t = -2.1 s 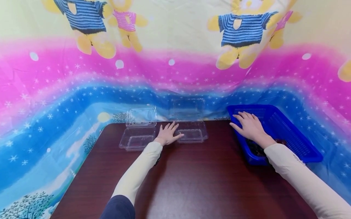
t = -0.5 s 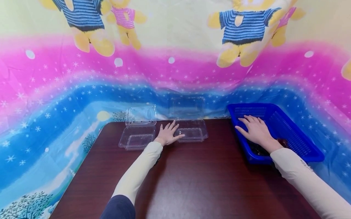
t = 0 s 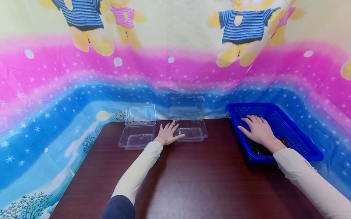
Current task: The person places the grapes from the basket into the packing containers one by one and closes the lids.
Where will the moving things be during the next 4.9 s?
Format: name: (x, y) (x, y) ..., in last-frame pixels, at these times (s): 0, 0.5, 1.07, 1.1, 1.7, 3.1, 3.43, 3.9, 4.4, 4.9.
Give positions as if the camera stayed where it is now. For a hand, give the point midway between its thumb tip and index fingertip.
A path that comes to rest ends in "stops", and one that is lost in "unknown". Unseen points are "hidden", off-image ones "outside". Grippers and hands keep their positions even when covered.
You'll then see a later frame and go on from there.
right hand: (243, 124) (245, 125) (248, 126) (249, 126) (251, 128) (258, 133) (261, 135) (264, 136) (266, 138) (268, 139)

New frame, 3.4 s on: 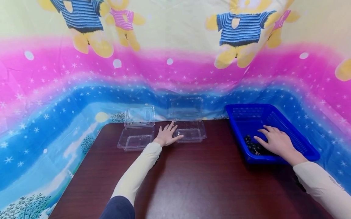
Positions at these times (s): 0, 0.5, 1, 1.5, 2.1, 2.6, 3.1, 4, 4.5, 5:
right hand: (259, 135) (262, 136) (263, 138) (266, 139) (268, 142) (270, 142) stops

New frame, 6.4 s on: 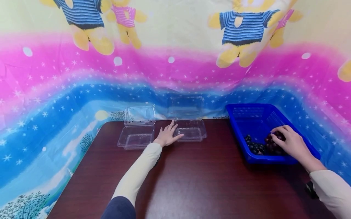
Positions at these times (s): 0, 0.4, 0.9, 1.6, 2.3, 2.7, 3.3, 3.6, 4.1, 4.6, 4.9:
bunch of red grapes: (276, 143) (275, 141) (275, 139) (273, 133) (270, 129) (269, 127) (266, 124) (263, 123) (260, 122) (255, 122) (251, 121)
right hand: (274, 135) (273, 132) (273, 130) (271, 122) (268, 116) (267, 113) (265, 109) (262, 108) (258, 107) (253, 107) (248, 106)

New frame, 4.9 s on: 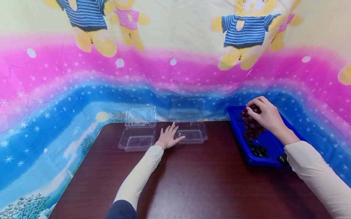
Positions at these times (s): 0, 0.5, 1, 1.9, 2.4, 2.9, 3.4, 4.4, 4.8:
bunch of red grapes: (252, 123) (249, 123) (247, 122) (243, 118) (238, 119) (233, 120) (228, 120) (221, 120) (218, 121)
right hand: (250, 108) (245, 108) (243, 106) (240, 103) (235, 106) (230, 106) (224, 107) (216, 108) (213, 108)

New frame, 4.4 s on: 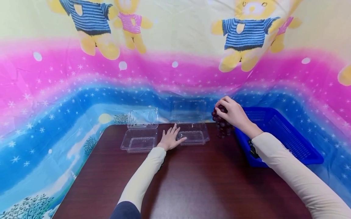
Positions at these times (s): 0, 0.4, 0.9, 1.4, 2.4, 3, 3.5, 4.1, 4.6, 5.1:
bunch of red grapes: (223, 121) (219, 121) (216, 121) (214, 120) (208, 121) (205, 120) (203, 120) (200, 121) (200, 122) (198, 123)
right hand: (218, 109) (214, 109) (212, 109) (209, 108) (203, 109) (201, 108) (199, 107) (197, 108) (197, 108) (195, 110)

